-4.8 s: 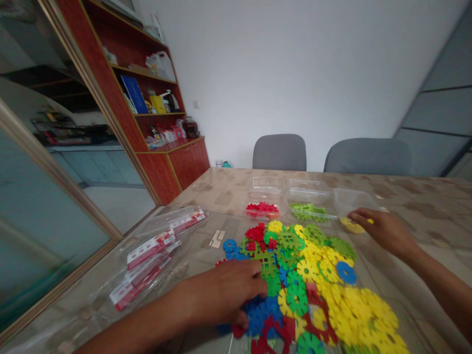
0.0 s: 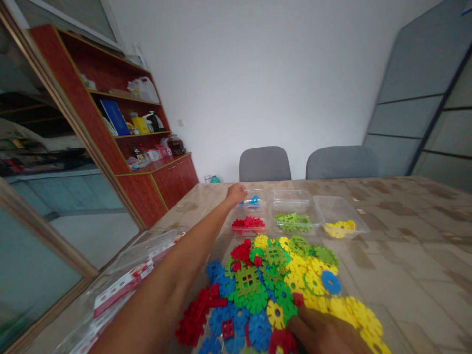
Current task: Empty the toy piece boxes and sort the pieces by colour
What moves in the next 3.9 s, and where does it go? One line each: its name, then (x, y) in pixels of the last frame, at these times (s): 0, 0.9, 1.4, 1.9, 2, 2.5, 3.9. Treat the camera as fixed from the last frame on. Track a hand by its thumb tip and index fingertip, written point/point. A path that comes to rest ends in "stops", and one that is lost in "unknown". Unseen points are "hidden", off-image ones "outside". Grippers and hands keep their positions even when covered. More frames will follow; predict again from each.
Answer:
yellow flower pieces: hidden hidden hidden hidden hidden (327, 317) (323, 307)

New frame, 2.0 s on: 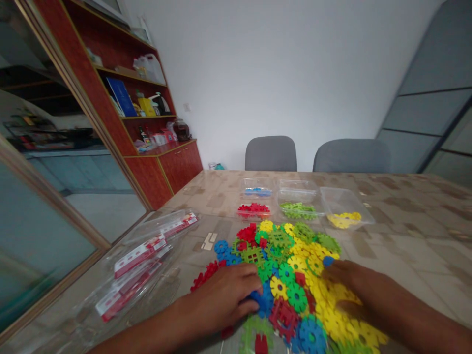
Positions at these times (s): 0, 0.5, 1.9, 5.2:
yellow flower pieces: hidden (326, 294) (323, 285) (343, 215)
light green lattice pieces: hidden (353, 337) (353, 337) outside
left hand: (256, 311)/(260, 304) (257, 308)/(264, 301) (257, 309)/(263, 302) (249, 281)/(252, 279)
right hand: (339, 301)/(320, 279) (333, 299)/(326, 288) (321, 291)/(309, 275) outside

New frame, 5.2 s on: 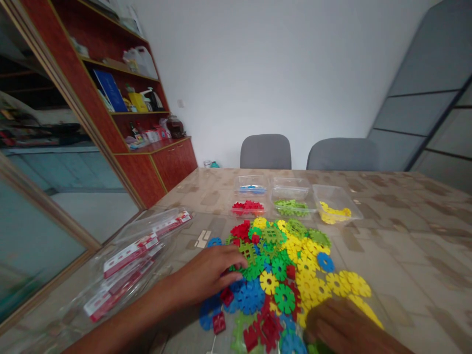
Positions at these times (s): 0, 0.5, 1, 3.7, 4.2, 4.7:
light green lattice pieces: (319, 348) (320, 320) (322, 291) (293, 205) stops
red square pieces: hidden hidden (212, 265) (243, 203) stops
left hand: (242, 277)/(245, 275) (235, 266)/(238, 263) (212, 274)/(224, 253) (243, 206)/(243, 200) (222, 273)/(227, 244) (221, 263)/(219, 253)

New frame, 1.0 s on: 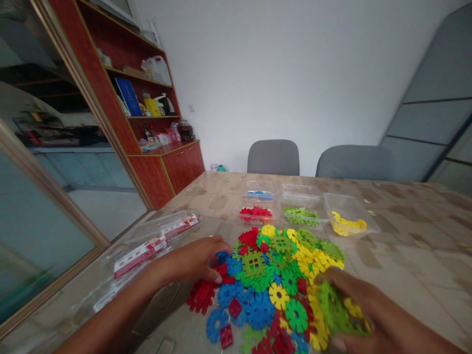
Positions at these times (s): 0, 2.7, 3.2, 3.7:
light green lattice pieces: (338, 310) (303, 213) stops
red square pieces: (220, 272) (252, 209) stops
left hand: (219, 281)/(232, 260) (252, 212)/(251, 206) (230, 281)/(235, 251) (228, 270)/(226, 259)

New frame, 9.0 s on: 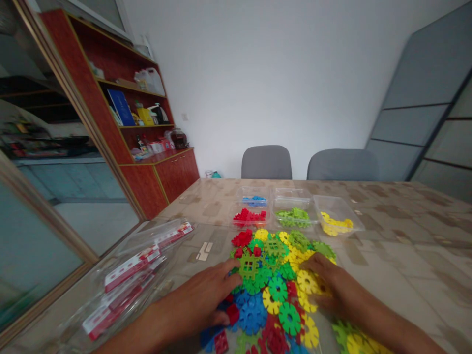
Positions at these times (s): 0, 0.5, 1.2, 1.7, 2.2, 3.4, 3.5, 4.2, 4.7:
yellow flower pieces: (310, 283) (315, 309) (314, 319) (337, 229) (328, 212) stops
light green lattice pieces: (299, 241) (299, 241) (299, 241) (299, 241) (299, 241) (298, 241) (297, 241) (293, 214) (293, 214)
left hand: (223, 332)/(244, 291) (224, 327)/(245, 291) (226, 328)/(245, 290) (233, 313)/(251, 287) (236, 292)/(248, 276) (229, 293)/(245, 261) (227, 292)/(245, 262) (208, 285)/(224, 258) (218, 307)/(225, 282)
right hand: (311, 295)/(298, 273) (306, 286)/(309, 289) (318, 322)/(313, 311) (329, 223)/(332, 225) (328, 213)/(324, 218) (302, 245)/(293, 243) (303, 240)/(295, 239) (309, 214)/(306, 213) (304, 321)/(294, 311)

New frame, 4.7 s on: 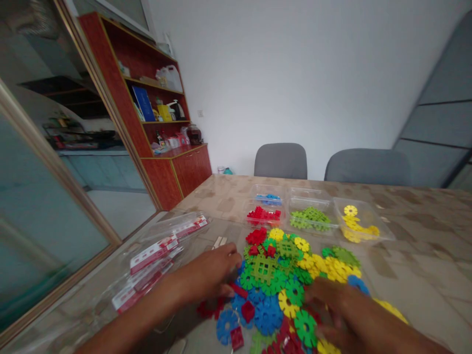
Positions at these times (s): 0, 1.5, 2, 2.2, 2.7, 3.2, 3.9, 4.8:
blue gear pieces: (268, 315) (271, 307) (272, 305) (271, 305) (268, 309) (270, 313) (272, 285) (267, 267)
left hand: (234, 301)/(240, 277) (262, 337)/(271, 286) (252, 314)/(250, 295) (254, 318)/(256, 288) (247, 332)/(251, 295) (246, 337)/(254, 305) (261, 299)/(265, 286) (267, 270)/(258, 265)
right hand: (322, 328)/(311, 316) outside unknown

